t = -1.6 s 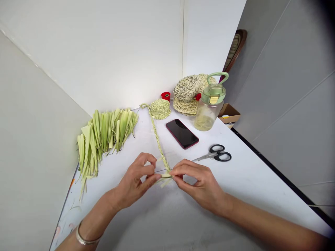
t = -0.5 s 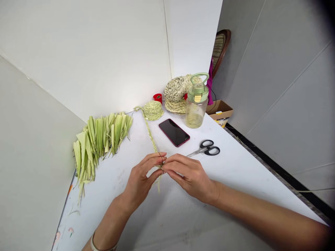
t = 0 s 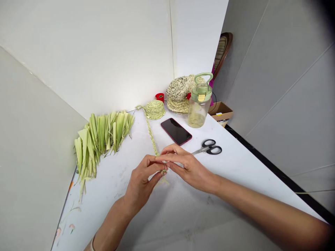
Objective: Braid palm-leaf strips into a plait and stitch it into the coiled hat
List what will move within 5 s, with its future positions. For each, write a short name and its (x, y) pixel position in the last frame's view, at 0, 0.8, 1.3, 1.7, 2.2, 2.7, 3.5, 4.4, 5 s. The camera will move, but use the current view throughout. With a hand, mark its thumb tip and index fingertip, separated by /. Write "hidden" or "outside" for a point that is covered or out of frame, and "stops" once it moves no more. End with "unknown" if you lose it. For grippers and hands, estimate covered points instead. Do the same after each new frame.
braided palm-leaf plait: (153, 143) (150, 143) (152, 141) (153, 137) (148, 143) (142, 144) stops
black-handled scissors: (206, 149) (206, 149) (206, 149) (206, 149) (206, 149) (190, 156) (164, 169) (163, 169) (165, 164)
left hand: (164, 171)/(170, 169) (153, 172)/(156, 169) (158, 169)/(153, 167) (148, 164)/(147, 159) (158, 169)/(160, 164) (149, 173)/(150, 170) (147, 175)/(151, 177) (143, 170)/(148, 179) (146, 170)/(147, 179)
right hand: (168, 162)/(155, 163) (165, 164)/(155, 163) (159, 172)/(158, 163) (168, 168)/(161, 168) (185, 164)/(176, 164) unknown

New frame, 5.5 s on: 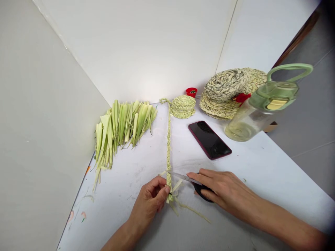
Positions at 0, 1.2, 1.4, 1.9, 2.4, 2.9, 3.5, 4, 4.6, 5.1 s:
braided palm-leaf plait: (169, 149) (168, 148) (169, 148) (169, 148) (173, 148) (167, 145) stops
black-handled scissors: (193, 183) (187, 182) (189, 181) (194, 179) (194, 189) (195, 169) (183, 169) (187, 162) (183, 155) (182, 160)
left hand: (173, 185)/(168, 194) (164, 190)/(166, 194) (162, 189)/(167, 193) (161, 189)/(165, 192) (161, 188)/(165, 190) (159, 173)/(157, 174) (161, 173)/(164, 177) (160, 174)/(161, 180) (154, 180)/(157, 186) (154, 181)/(157, 187)
right hand: (201, 187)/(187, 175) (206, 187)/(189, 178) (208, 184)/(191, 178) (205, 186)/(191, 174) (207, 194)/(190, 184) (196, 180)/(189, 166) (190, 176)/(181, 167) (192, 169)/(183, 161) (189, 161)/(184, 159) (189, 165)/(185, 161)

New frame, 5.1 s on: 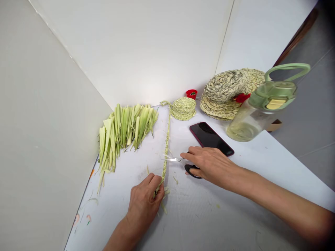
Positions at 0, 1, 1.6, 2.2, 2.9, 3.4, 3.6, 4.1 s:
braided palm-leaf plait: (167, 147) (168, 149) (164, 148) (165, 147) (161, 145) (160, 143) (160, 142) (163, 142)
black-handled scissors: (184, 162) (186, 161) (186, 154) (182, 153) (182, 149) (177, 153) (176, 152) (174, 151)
left hand: (157, 184)/(160, 190) (160, 172)/(159, 174) (166, 155)/(160, 155) (168, 154)/(164, 153) (162, 151)/(159, 149) (159, 146)/(162, 149) (159, 147)/(161, 149) (163, 149)/(163, 150)
right hand: (192, 166)/(187, 163) (194, 164)/(192, 161) (191, 161)/(184, 152) (186, 159)/(179, 149) (185, 157)/(180, 149) (181, 158)/(178, 150) (178, 157)/(177, 153) (178, 156)/(176, 151)

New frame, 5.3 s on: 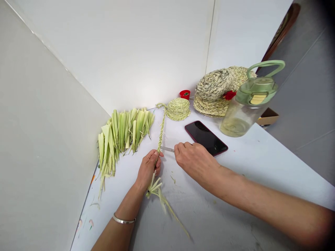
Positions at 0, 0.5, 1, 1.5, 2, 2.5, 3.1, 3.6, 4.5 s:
braided palm-leaf plait: (160, 144) (157, 144) (159, 146) (159, 146) (159, 146) (157, 146) (159, 144) (158, 144) (153, 146)
black-handled scissors: (173, 150) (179, 143) (175, 146) (176, 143) (174, 141) (173, 133) (173, 135) (173, 138) (173, 134)
left hand: (159, 150)/(162, 157) (157, 149)/(160, 153) (160, 151)/(158, 154) (161, 152)/(159, 154) (160, 151)/(158, 155) (159, 138)/(163, 139) (162, 140)/(162, 134) (160, 138)/(159, 136) (157, 135)/(156, 136)
right hand: (188, 154)/(182, 158) (187, 147)/(184, 144) (178, 150)/(179, 149) (180, 147)/(180, 145) (177, 144)/(178, 144) (176, 138)/(175, 135) (177, 139)/(173, 135) (176, 143)/(172, 133) (176, 140)/(173, 133)

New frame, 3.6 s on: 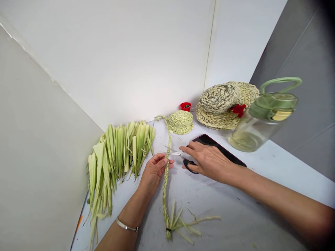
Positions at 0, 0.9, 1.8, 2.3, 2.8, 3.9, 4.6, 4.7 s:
braided palm-leaf plait: (167, 167) (161, 169) (157, 169) (156, 168) (157, 171) (189, 223) (199, 215) (197, 215)
black-handled scissors: (183, 157) (182, 152) (181, 144) (161, 119) hidden (200, 163) (218, 205) (220, 201)
left hand: (170, 159)/(167, 156) (166, 156)/(163, 155) (161, 154)/(162, 151) (157, 151)/(158, 147) (159, 152)/(160, 148) (193, 214)/(192, 213) (201, 225)/(203, 211) (198, 222)/(200, 209)
right hand: (187, 163)/(180, 151) (186, 159)/(181, 150) (180, 150)/(179, 146) (161, 121)/(161, 116) unknown

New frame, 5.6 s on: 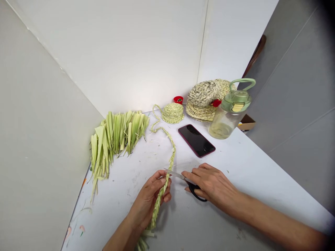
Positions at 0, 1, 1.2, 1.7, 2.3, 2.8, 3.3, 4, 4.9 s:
braided palm-leaf plait: (167, 178) (171, 179) (170, 178) (168, 179) (168, 185) (166, 187) (172, 187) (166, 187) (172, 187)
black-handled scissors: (186, 181) (187, 174) (188, 175) (189, 177) (186, 183) (190, 176) (189, 175) (192, 171) (192, 171)
left hand: (167, 178)/(169, 176) (169, 182)/(173, 179) (170, 179)/(173, 177) (170, 183)/(171, 174) (168, 180)/(170, 177) (169, 177)/(171, 173) (176, 186)/(174, 177) (170, 182)/(169, 173) (174, 185)/(180, 184)
right hand: (188, 183)/(184, 179) (188, 183)/(183, 167) (192, 179)/(184, 167) (190, 184)/(186, 172) (190, 187)/(186, 182) (189, 182)/(187, 174) (190, 179)/(189, 175) (192, 175)/(191, 171) (192, 177)/(194, 176)

